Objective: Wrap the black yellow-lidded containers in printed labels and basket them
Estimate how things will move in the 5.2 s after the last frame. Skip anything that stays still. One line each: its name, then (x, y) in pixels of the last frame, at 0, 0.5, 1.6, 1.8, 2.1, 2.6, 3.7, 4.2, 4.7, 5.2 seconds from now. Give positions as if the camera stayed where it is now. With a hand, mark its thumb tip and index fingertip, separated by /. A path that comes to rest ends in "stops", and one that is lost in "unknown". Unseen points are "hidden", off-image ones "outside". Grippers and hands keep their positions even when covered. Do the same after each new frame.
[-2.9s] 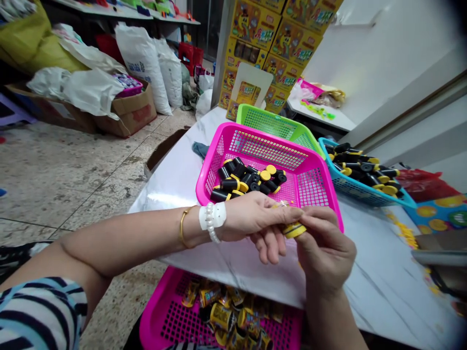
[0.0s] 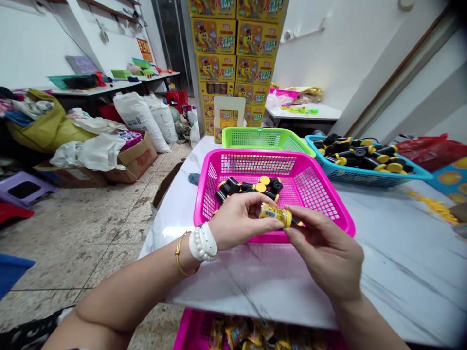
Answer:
yellow-lidded container with printed label: (276, 215) (285, 224) (283, 217) (311, 255) (324, 333) hidden hidden hidden hidden hidden
stack of yellow printed labels: (345, 274) (345, 274) (345, 274) (345, 274) (345, 274) (338, 272) (307, 269) (294, 272) (297, 277) (308, 277)
left hand: (290, 228)/(279, 211) (292, 237)/(297, 219) (297, 227)/(286, 212) (310, 253)/(293, 225) (306, 262)/(294, 240) (298, 250)/(293, 242) (291, 260)/(288, 277) (280, 246)/(286, 257) (291, 256)/(289, 265) (304, 250)/(302, 247)
right hand: (287, 231)/(292, 210) (292, 235)/(302, 218) (289, 230)/(296, 212) (315, 268)/(319, 248) outside/(334, 336) (353, 290)/(347, 276) (294, 247)/(289, 246) (300, 264)/(301, 276) (305, 264)/(299, 265) (313, 243)/(305, 251)

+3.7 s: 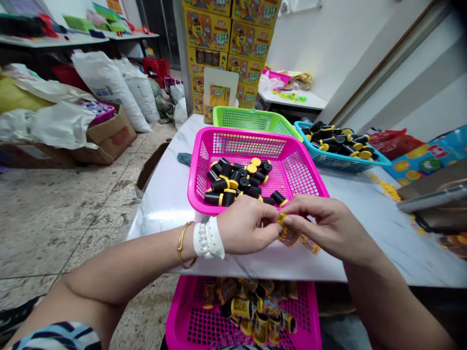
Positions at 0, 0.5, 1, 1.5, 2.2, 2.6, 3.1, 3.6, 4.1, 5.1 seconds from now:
stack of yellow printed labels: (293, 231) (279, 237) (283, 240) (294, 239) (307, 238) stops
yellow printed label sleeve: hidden hidden hidden (293, 212) (259, 180) (260, 183) (261, 186) (267, 185) (261, 191) (266, 195)
black container with yellow lid: hidden hidden hidden (281, 195) (274, 189) (279, 194) (278, 192) (280, 189) (273, 191) (270, 195)
left hand: (278, 228)/(275, 242) (269, 218)/(273, 227) (278, 225)/(276, 233) (292, 217)/(290, 216) (259, 178)/(254, 182) (257, 177)/(259, 180) (257, 176)/(259, 184) (260, 173)/(263, 181) (274, 194)/(269, 190) (275, 199)/(282, 194)
right hand: (282, 217)/(276, 217) (285, 232)/(285, 242) (290, 231)/(283, 233) (297, 213)/(290, 221) (275, 196)/(273, 192) (281, 208)/(274, 170) (274, 199)/(266, 176) (274, 194)/(279, 183) (275, 200)/(277, 181) (273, 203)/(278, 192)

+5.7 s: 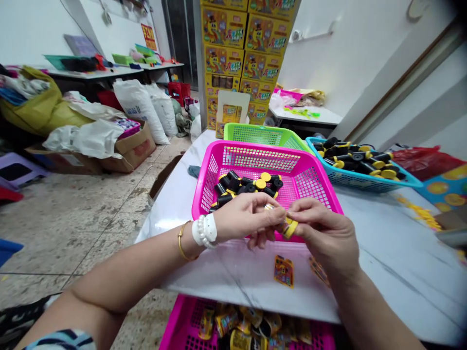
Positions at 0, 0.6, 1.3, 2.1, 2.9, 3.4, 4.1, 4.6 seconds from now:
yellow printed label sleeve: (282, 222) (284, 223) (277, 217) (289, 332) hidden hidden hidden hidden
black container with yellow lid: (285, 225) (287, 226) (278, 218) (291, 334) hidden hidden hidden hidden
yellow printed label sleeve: (284, 270) (284, 270) (284, 270) (284, 270) (282, 267) (287, 225) (283, 198) (280, 198)
left hand: (297, 211)/(281, 219) (298, 214)/(278, 224) (288, 193)/(272, 214) outside/(301, 319) (295, 242)/(282, 239) (281, 214)/(277, 224) (276, 200)/(275, 198) (275, 199)/(274, 197)
right hand: (289, 227)/(292, 216) (294, 231)/(294, 218) (279, 228)/(288, 207) outside (284, 265)/(284, 268) (283, 224)/(288, 203) (287, 199)/(287, 206) (284, 200)/(284, 205)

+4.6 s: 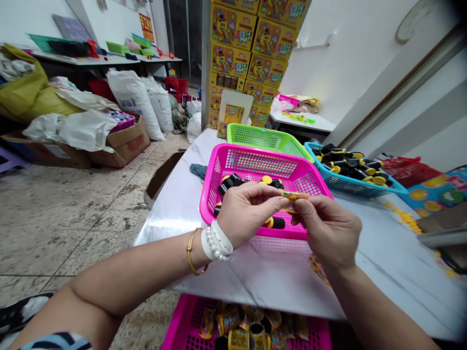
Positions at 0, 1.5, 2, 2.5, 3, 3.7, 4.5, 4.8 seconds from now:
yellow printed label sleeve: (294, 199) (279, 196) (284, 195) (279, 201) (287, 206) (291, 208) (297, 217) (302, 226)
black container with yellow lid: (276, 223) (299, 199) (302, 203) (288, 206) (291, 209) (289, 210) (293, 220) (298, 228)
left hand: (289, 200)/(287, 198) (275, 190)/(276, 194) (275, 190)/(275, 195) (297, 208)/(289, 204) (294, 206)/(288, 208) (298, 218)/(294, 204) (301, 199)/(281, 217) (313, 210)/(290, 235)
right hand: (294, 201)/(294, 206) (294, 206)/(298, 191) (290, 214)/(304, 197) (283, 218)/(293, 195) (290, 223)/(302, 203) (287, 222)/(294, 208) (292, 226)/(295, 209) (297, 234)/(306, 226)

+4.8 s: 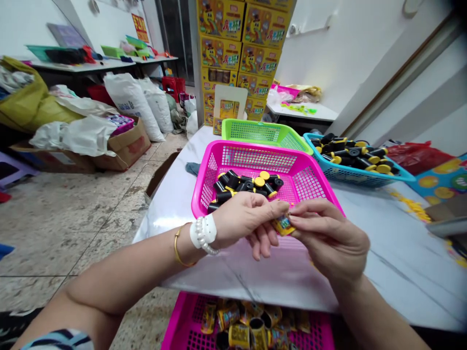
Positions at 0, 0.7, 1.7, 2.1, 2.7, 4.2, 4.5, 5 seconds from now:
stack of yellow printed labels: (320, 259) (320, 259) (304, 238) (317, 251) (320, 260) stops
yellow printed label sleeve: hidden hidden (280, 245) (273, 248) (265, 251) stops
yellow printed label sleeve: hidden hidden hidden hidden (292, 240) (281, 203) (265, 186) (266, 189)
left hand: (299, 204)/(279, 230) (293, 218)/(280, 209) (292, 223)/(276, 239) (293, 273)/(276, 260) (284, 218)/(277, 229) (280, 208)/(278, 209) (260, 180)/(260, 188) (263, 180)/(265, 188)
right hand: (288, 229)/(294, 221) (313, 307)/(306, 282) (288, 223)/(284, 221) (311, 243)/(309, 237) (294, 225)/(292, 230) (280, 215)/(277, 218) (285, 177)/(280, 182) (272, 189)/(264, 183)

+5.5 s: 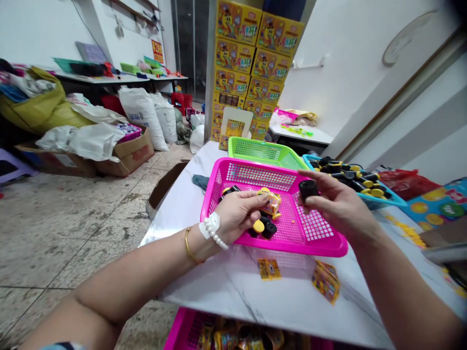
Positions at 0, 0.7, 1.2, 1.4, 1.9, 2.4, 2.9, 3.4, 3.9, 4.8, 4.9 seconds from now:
yellow printed label sleeve: (271, 202) (274, 207) (276, 208) (279, 206) (287, 215) (276, 220) (282, 216) (283, 217) (278, 216) (279, 212) (283, 217)
black container with yellow lid: (309, 191) (292, 213) (295, 218) (300, 209) (301, 219) (283, 220) (289, 216) (287, 217) (288, 215) (289, 212) (292, 217)
left hand: (270, 197)/(273, 202) (270, 197)/(271, 207) (271, 200)/(274, 207) (275, 201)/(276, 208) (286, 210)/(273, 200) (294, 227)/(284, 215) (287, 223)/(287, 212) (293, 220)/(287, 225) (292, 224)/(284, 205) (290, 218)/(283, 208) (292, 226)/(289, 211)
right hand: (300, 199)/(296, 180) (284, 219)/(280, 200) (285, 223)/(280, 195) (289, 215)/(285, 195) (283, 227)/(292, 210) (286, 231)/(289, 214) (290, 232)/(295, 215) (289, 232)/(294, 209) (285, 229)/(286, 211) (287, 230)/(292, 211) (288, 229)/(291, 216)

